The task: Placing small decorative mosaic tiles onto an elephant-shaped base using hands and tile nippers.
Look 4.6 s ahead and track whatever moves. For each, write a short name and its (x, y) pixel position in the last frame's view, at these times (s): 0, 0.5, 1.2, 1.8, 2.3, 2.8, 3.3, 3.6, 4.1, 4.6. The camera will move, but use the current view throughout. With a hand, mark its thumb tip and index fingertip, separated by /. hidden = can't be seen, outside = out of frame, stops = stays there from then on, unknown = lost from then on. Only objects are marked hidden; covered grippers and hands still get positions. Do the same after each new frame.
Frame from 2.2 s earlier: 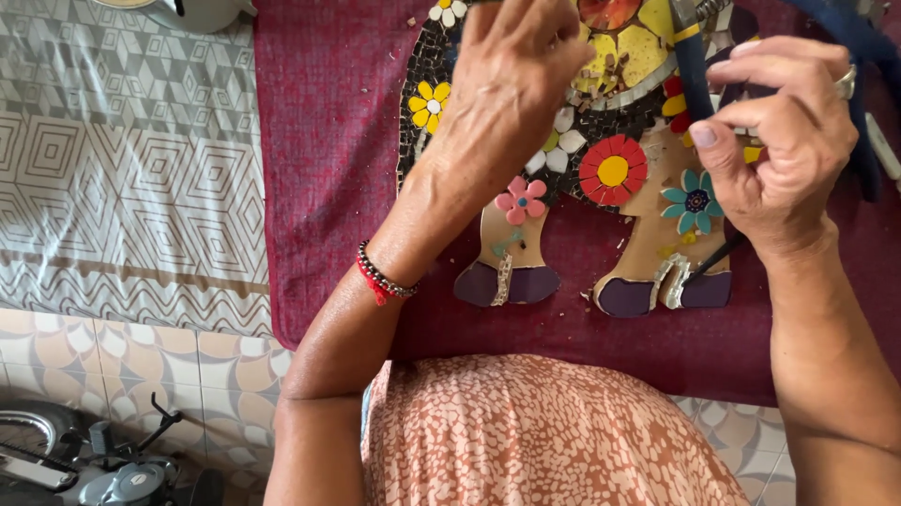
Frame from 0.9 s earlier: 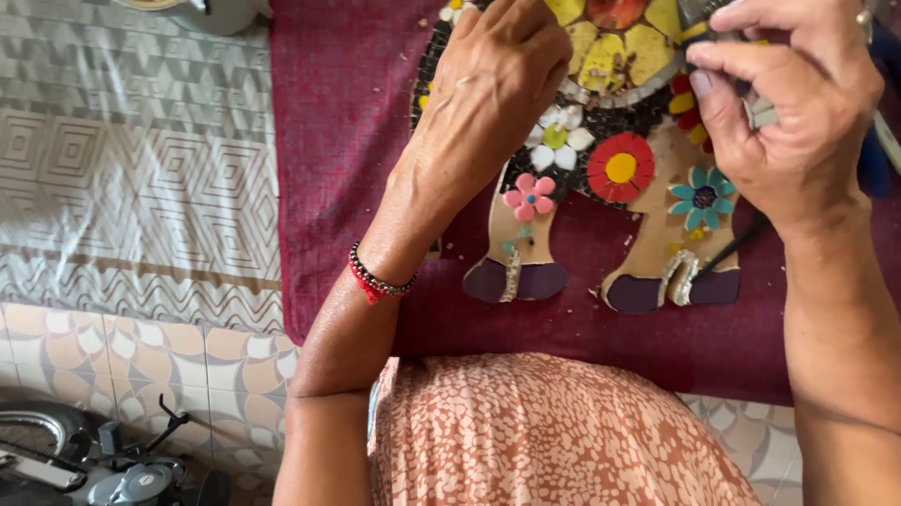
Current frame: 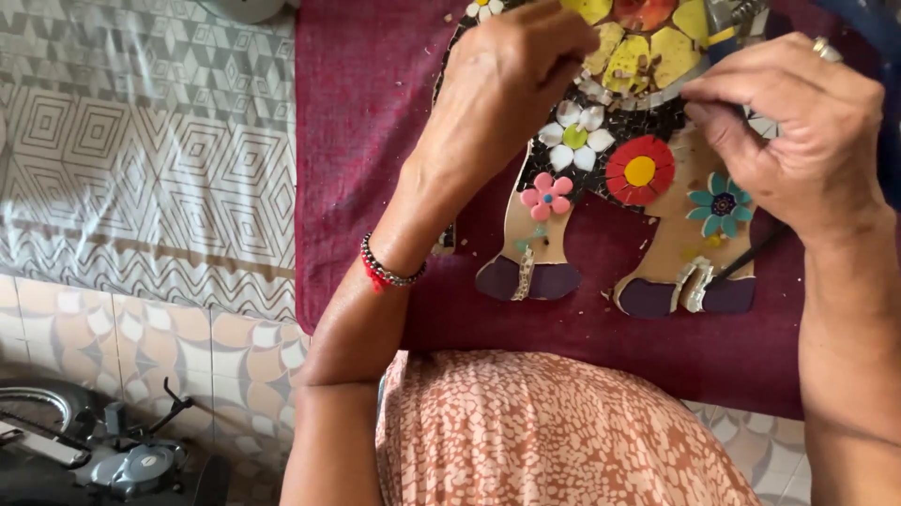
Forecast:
small dark mosaic tile: hidden hidden (681, 106) (684, 110) (697, 117) (687, 121) (685, 121) (685, 121) (686, 122) hidden
left hand: (569, 55)/(581, 61) (535, 57)/(535, 80) (657, 96)/(632, 72) (675, 117)/(654, 78) (585, 48)/(597, 28) (581, 49)/(596, 35) (578, 55)/(600, 39) stops
right hand: (679, 92)/(687, 89) (685, 85)/(691, 85) (675, 118)/(700, 110) (684, 112)/(694, 96) (686, 115)/(701, 110) (682, 117)/(695, 112) (684, 103)/(693, 112) (688, 100)/(692, 114) (761, 125)/(714, 113) (661, 129)/(695, 123)

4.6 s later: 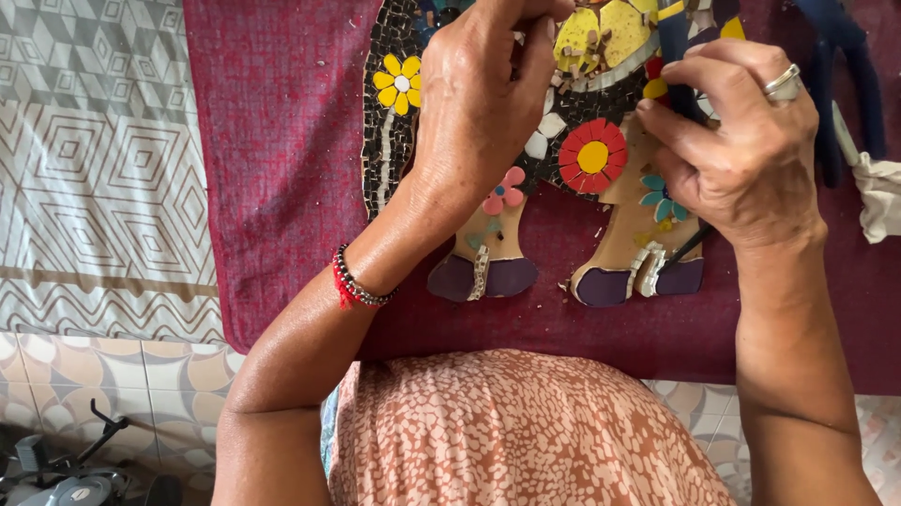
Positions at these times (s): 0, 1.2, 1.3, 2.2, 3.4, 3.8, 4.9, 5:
left hand: (532, 31)/(556, 11) (619, 121)/(701, 51) (654, 126)/(725, 88) (507, 73)/outside (570, 25)/outside (542, 31)/outside (538, 42)/outside (514, 51)/outside
right hand: (615, 113)/(648, 107) (722, 94)/(744, 85) (715, 85)/(745, 79) (681, 108)/(724, 35) (723, 81)/(765, 30) (717, 82)/(750, 30) (605, 67)/outside (590, 71)/outside

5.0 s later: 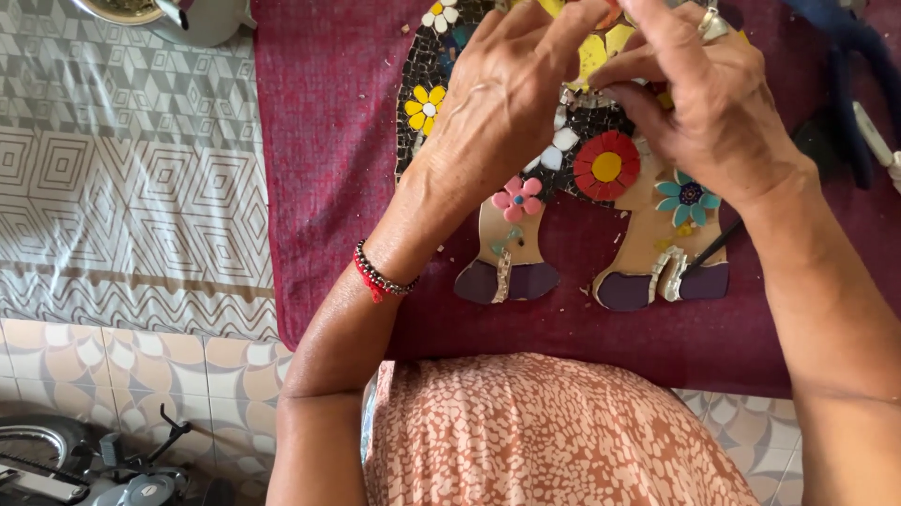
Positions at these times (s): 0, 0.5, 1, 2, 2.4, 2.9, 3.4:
small dark mosaic tile: hidden (590, 90) (572, 96) (680, 90) (657, 125) (674, 111) (714, 87)
left hand: (525, 73)/(607, 7) (520, 74)/(569, 15) (502, 53)/outside (508, 63)/(564, 13) (515, 65)/(556, 31) (582, 94)/(646, 32) (666, 106)/(685, 111)
right hand: (598, 86)/outside (592, 81)/outside (573, 88)/(575, 5) (681, 73)/(713, 53) (659, 115)/(732, 59) (685, 102)/(769, 34) (711, 90)/(808, 19)

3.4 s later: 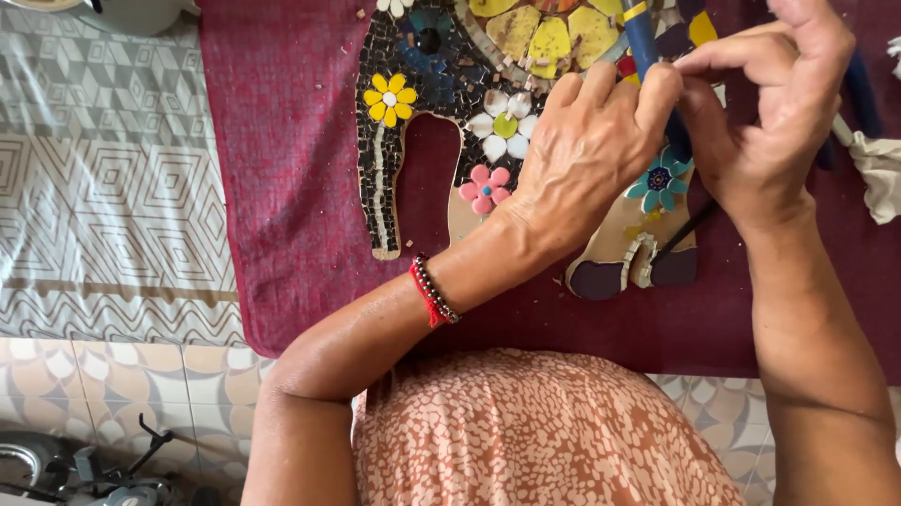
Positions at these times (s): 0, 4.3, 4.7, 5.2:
right hand: (674, 74)/outside (649, 118)/(686, 46) (642, 130)/(665, 57) (628, 128)/(641, 52)

